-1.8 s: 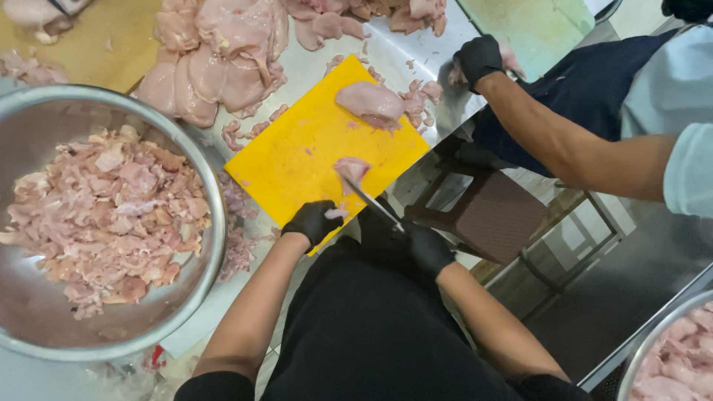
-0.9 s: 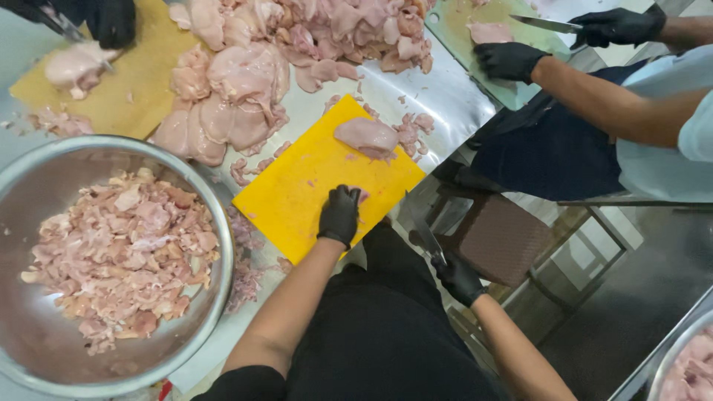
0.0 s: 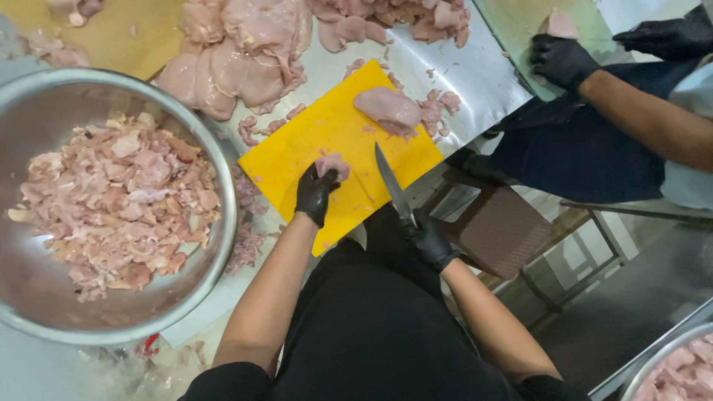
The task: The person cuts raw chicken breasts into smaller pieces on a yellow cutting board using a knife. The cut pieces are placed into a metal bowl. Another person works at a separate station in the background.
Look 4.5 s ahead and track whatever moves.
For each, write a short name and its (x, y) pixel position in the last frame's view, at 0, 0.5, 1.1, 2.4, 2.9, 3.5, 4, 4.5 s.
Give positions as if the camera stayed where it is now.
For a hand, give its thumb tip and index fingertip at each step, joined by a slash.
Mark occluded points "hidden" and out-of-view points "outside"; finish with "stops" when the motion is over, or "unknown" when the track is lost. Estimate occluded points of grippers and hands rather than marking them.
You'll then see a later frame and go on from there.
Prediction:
red-handled kitchen knife: (397, 192) (408, 195) (375, 198) (359, 202) (321, 194) (353, 181) (379, 169) (442, 175)
small raw chicken chunk: (332, 168) (335, 179) (336, 179) (329, 189) (326, 191) (325, 197) (319, 172) hidden
left hand: (337, 168)/(337, 160) (313, 185)/(307, 177) (340, 196)/(330, 183) (322, 197)/(316, 196) (318, 199)/(314, 200) (321, 213)/(310, 205) (316, 169)/(319, 159) (381, 123)/(358, 92)
right hand: (403, 224)/(405, 221) (412, 225)/(412, 224) (393, 220)/(391, 211) (372, 217)/(371, 210) (343, 218)/(348, 205) (376, 214)/(368, 203) (397, 196)/(397, 185) (444, 203)/(443, 200)

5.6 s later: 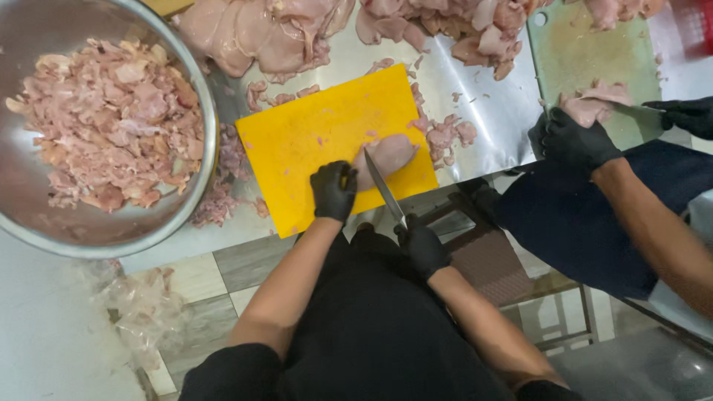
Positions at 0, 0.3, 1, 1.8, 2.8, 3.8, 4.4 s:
red-handled kitchen knife: (389, 197) (384, 190) (385, 214) (392, 187) (407, 233) (363, 156) (348, 183)
left hand: (354, 172)/(348, 169) (364, 169)/(358, 166) (357, 159)/(348, 160) (370, 155)/(365, 145) (377, 170)/(368, 153) (323, 173)/(327, 166) (343, 223)/(348, 206)
right hand: (398, 229)/(403, 223) (390, 220)/(400, 218) (390, 240)/(399, 228) (400, 222)/(411, 221) (422, 258)/(421, 236) (369, 183)/(378, 180) (353, 221)/(372, 203)

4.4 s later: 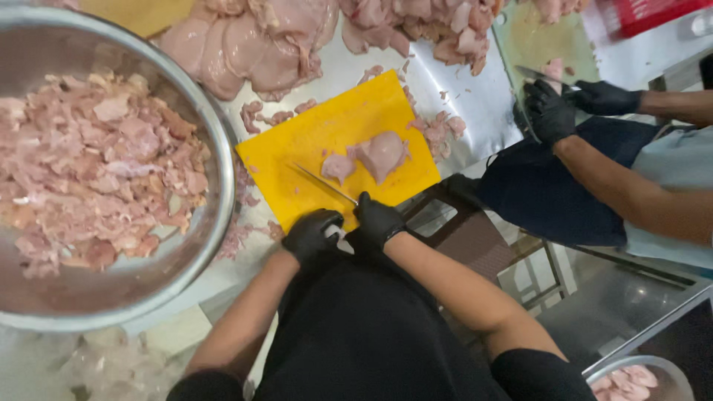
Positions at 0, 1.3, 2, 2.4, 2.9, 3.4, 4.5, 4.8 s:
red-handled kitchen knife: (336, 192) (364, 199) (402, 211) (369, 226) (339, 218) (410, 190) (374, 194) (351, 203)
large raw chicken breast: (381, 154) (381, 154) (359, 188) (352, 193) (342, 193) (358, 196) (368, 161) (333, 174)
left hand: (339, 231)/(341, 214) (389, 108)/(366, 69) (335, 212)/(344, 192) (336, 193)/(337, 172) (336, 196)/(318, 184) (368, 182)/(365, 179) (352, 153)/(353, 149) (320, 177)/(319, 176)
right hand: (349, 228)/(363, 207) (383, 221)/(379, 223) (405, 244)/(406, 232) (389, 247)/(385, 248) (336, 213)/(338, 234) (420, 210)/(412, 224) (379, 227)/(384, 221) (363, 233)/(370, 226)

